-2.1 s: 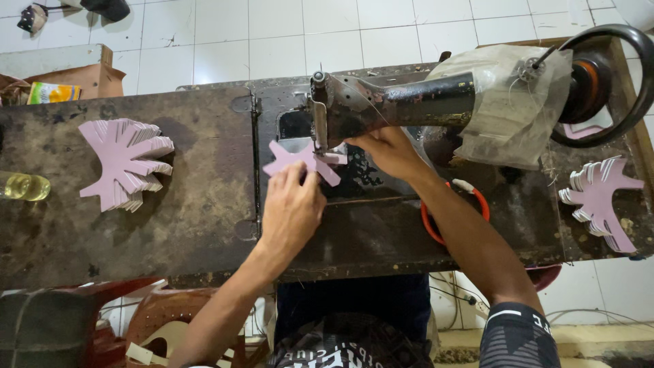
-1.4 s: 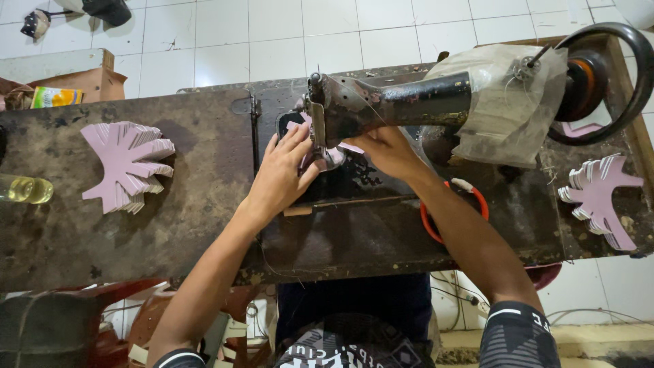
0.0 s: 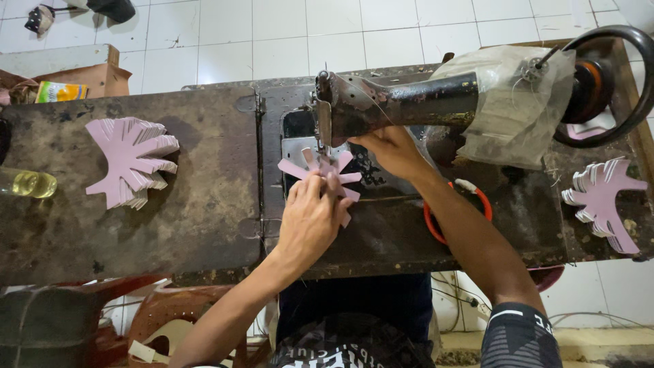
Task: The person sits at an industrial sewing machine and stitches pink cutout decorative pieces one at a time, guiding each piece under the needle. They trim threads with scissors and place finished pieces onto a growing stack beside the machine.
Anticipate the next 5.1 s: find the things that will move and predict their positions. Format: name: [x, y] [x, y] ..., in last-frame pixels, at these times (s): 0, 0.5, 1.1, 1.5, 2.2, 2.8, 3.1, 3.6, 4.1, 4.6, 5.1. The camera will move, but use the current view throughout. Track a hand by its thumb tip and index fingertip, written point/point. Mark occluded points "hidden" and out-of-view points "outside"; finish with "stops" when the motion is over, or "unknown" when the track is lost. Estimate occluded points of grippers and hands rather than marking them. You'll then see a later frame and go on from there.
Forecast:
pink fan-shaped cutout: [323, 178] [325, 172] [315, 157] [307, 146] [307, 129] [301, 169] [317, 182] [322, 178] [321, 168] [314, 151] [315, 150]
left hand: [347, 201]/[333, 173] [343, 206]/[343, 183] [338, 193]/[330, 178] [302, 168]/[305, 143] [322, 162]/[317, 140] [338, 202]/[313, 173] [353, 204]/[334, 180] [349, 204]/[346, 183] [363, 205]/[347, 175] [326, 196]/[319, 176] [309, 162]/[310, 142]

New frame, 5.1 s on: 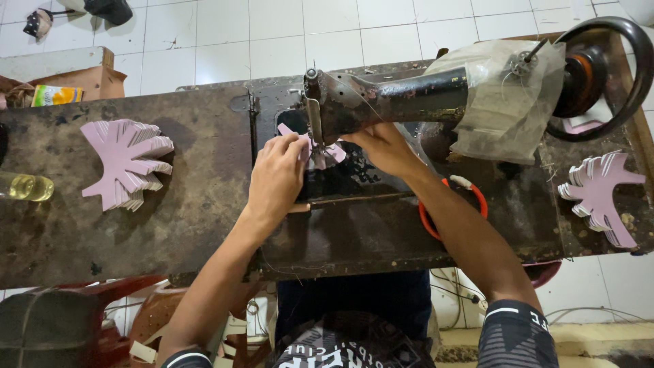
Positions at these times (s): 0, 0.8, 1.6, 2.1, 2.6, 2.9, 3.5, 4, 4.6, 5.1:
pink fan-shaped cutout: [309, 148] [302, 138] [323, 172] [325, 167] [318, 162] [309, 153] [307, 154] [307, 150] [286, 145] [313, 167]
left hand: [303, 160]/[303, 140] [315, 158]/[312, 136] [336, 202]/[328, 177] [316, 192]/[320, 175] [306, 188]/[312, 170] [289, 158]/[291, 148] [323, 166]/[318, 136] [317, 161]/[319, 133] [318, 183]/[298, 152] [344, 204]/[319, 176]
right hand: [348, 134]/[340, 131] [349, 135]/[340, 121] [349, 132]/[341, 117] [351, 132]/[343, 125] [348, 134]/[341, 131] [354, 136]/[349, 142] [349, 133]/[337, 123] stops

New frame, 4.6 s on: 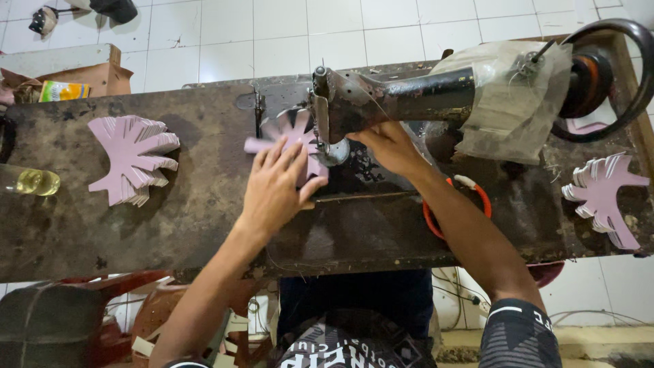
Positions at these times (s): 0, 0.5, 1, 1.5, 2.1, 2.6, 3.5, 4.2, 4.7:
pink fan-shaped cutout: [292, 143] [319, 165] [319, 159] [318, 160] [321, 163] [326, 160] [317, 148] [313, 135] [312, 136]
left hand: [324, 181]/[304, 150] [349, 202]/[324, 174] [326, 188]/[321, 169] [325, 188]/[321, 169] [328, 192]/[326, 168] [330, 193]/[327, 166] [299, 166]/[302, 154] [329, 168]/[315, 135] [322, 162]/[322, 135]
right hand: [354, 132]/[345, 119] [356, 125]/[348, 122] [362, 110]/[352, 104] [363, 112]/[354, 112] [359, 121]/[350, 117] [358, 130]/[348, 124] [360, 131]/[352, 123] [355, 133]/[349, 127] [355, 133]/[346, 118]

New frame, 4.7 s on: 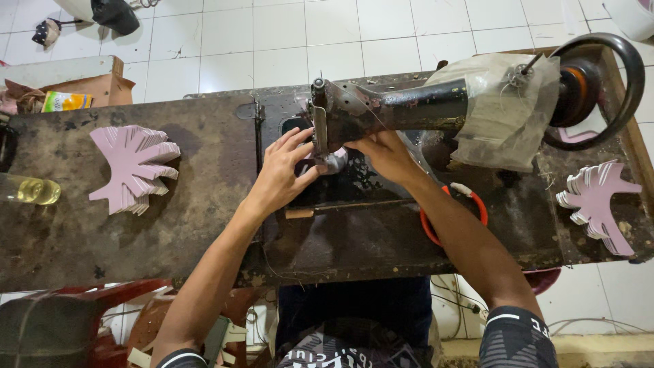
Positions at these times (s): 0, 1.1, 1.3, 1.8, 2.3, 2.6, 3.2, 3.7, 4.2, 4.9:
pink fan-shaped cutout: [309, 145] [304, 174] [286, 181] stops
left hand: [319, 171]/[319, 145] [310, 172]/[299, 161] [278, 134]/[278, 127] [269, 129]/[274, 126] [278, 142]/[277, 130] [287, 136]/[284, 125] [307, 197]/[306, 189] [379, 284]/[382, 276] [367, 267]/[370, 259] [331, 223]/[333, 215]
right hand: [352, 143]/[342, 128] [352, 140]/[346, 132] [353, 144]/[358, 142] [343, 145]/[340, 128] [346, 148]/[346, 132] [344, 149]/[343, 129] [332, 218]/[338, 182] [332, 298]/[343, 278] [341, 285]/[349, 268] [338, 248]/[342, 237]

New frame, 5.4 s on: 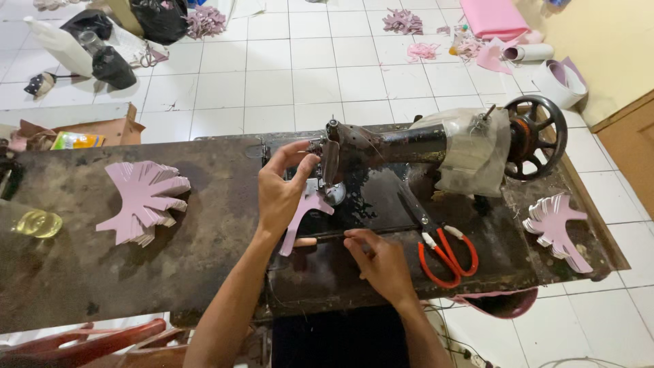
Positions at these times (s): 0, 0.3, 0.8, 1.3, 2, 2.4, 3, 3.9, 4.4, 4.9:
pink fan-shaped cutout: [305, 205] [305, 205] [305, 205] [305, 205] [305, 205] [305, 205] [311, 207] [326, 204] [308, 182] [309, 169]
left hand: [313, 158]/[308, 144] [309, 162]/[312, 153] [302, 162]/[302, 147] [308, 156]/[305, 146] [309, 149]/[310, 152] [309, 148]/[307, 153] [319, 221]/[316, 203] [335, 225]/[328, 205] [310, 204]/[313, 191] [324, 199]/[318, 181]
right hand: [347, 243]/[348, 232] [347, 244]/[348, 232] [348, 243]/[348, 232] [347, 243]/[349, 232] [348, 245]/[349, 234] [346, 248]/[349, 239] [355, 185]/[362, 190] [358, 182]/[363, 195] [357, 184]/[353, 186] [353, 179]/[348, 179]

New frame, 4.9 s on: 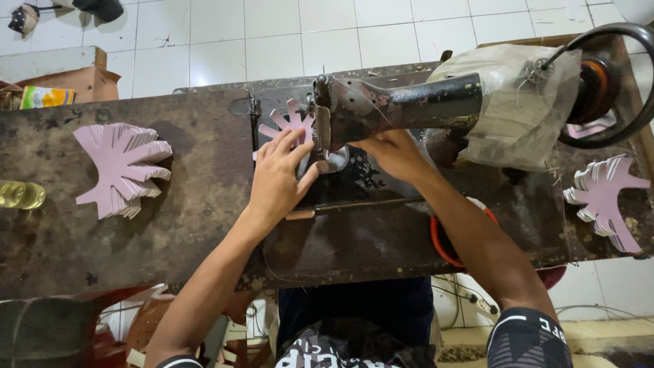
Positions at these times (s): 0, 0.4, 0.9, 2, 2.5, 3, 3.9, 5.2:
pink fan-shaped cutout: [295, 133] [294, 127] [292, 126] [285, 125] [285, 125] [285, 125] [285, 125] [199, 60]
pink fan-shaped cutout: [110, 168] [110, 168] [110, 168] [333, 214] [335, 203] [334, 200] [328, 186] [328, 186]
red-handled scissors: [456, 216] [456, 216] [456, 216] [456, 216] [456, 216] [456, 216] [446, 212] [412, 186]
left hand: [318, 166]/[310, 144] [320, 166]/[312, 144] [316, 166]/[313, 139] [325, 215]/[322, 186] [326, 200]/[322, 173] [333, 208]/[322, 171] [315, 175]/[302, 153] [211, 81]/[209, 73]
right hand: [354, 139]/[348, 138] [353, 142]/[347, 136] [355, 141]/[350, 141] [358, 124]/[350, 122] [354, 133]/[358, 93] [359, 134]/[356, 133] [439, 236]/[444, 198] [411, 202]/[423, 170]

